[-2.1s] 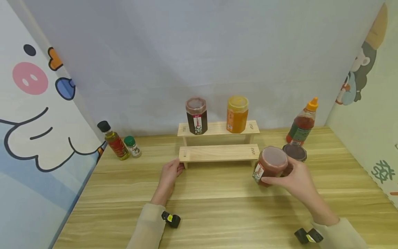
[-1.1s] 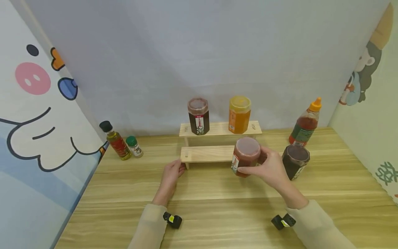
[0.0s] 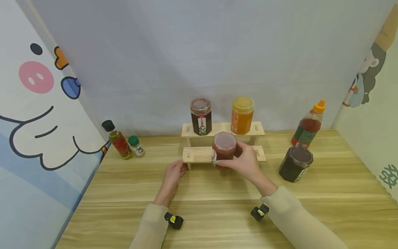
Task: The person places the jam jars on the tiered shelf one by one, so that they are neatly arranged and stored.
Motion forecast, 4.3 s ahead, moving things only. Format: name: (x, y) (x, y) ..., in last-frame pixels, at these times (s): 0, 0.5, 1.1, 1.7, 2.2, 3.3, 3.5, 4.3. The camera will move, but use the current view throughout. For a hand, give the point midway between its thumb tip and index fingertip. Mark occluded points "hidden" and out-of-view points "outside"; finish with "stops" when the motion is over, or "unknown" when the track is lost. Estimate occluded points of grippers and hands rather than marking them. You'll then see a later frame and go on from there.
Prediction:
red jam jar: (224, 149) (216, 146) (207, 146) (204, 145) stops
right hand: (217, 150) (210, 147) (201, 146) (199, 144) (200, 145) (219, 156) (221, 157) (246, 160)

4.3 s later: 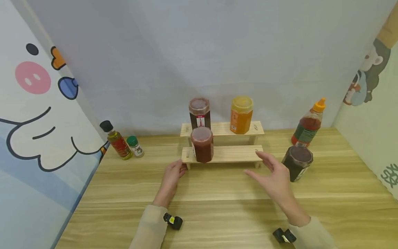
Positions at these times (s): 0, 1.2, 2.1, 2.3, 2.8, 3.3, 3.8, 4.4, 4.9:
dark purple jam jar: (296, 163) (296, 163) (296, 163) (296, 163) (296, 163) (296, 164) (296, 164) (291, 162) (286, 153)
right hand: (245, 160) (277, 152) (290, 153) (291, 154) (289, 158) (285, 161) (284, 162) (280, 159) (275, 152)

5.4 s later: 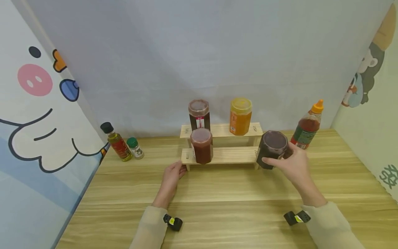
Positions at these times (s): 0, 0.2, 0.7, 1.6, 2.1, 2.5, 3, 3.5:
dark purple jam jar: (272, 149) (265, 147) (251, 145) (243, 144) stops
right hand: (261, 150) (254, 147) (242, 144) (235, 144) (235, 143) (235, 143) (239, 146) (244, 147)

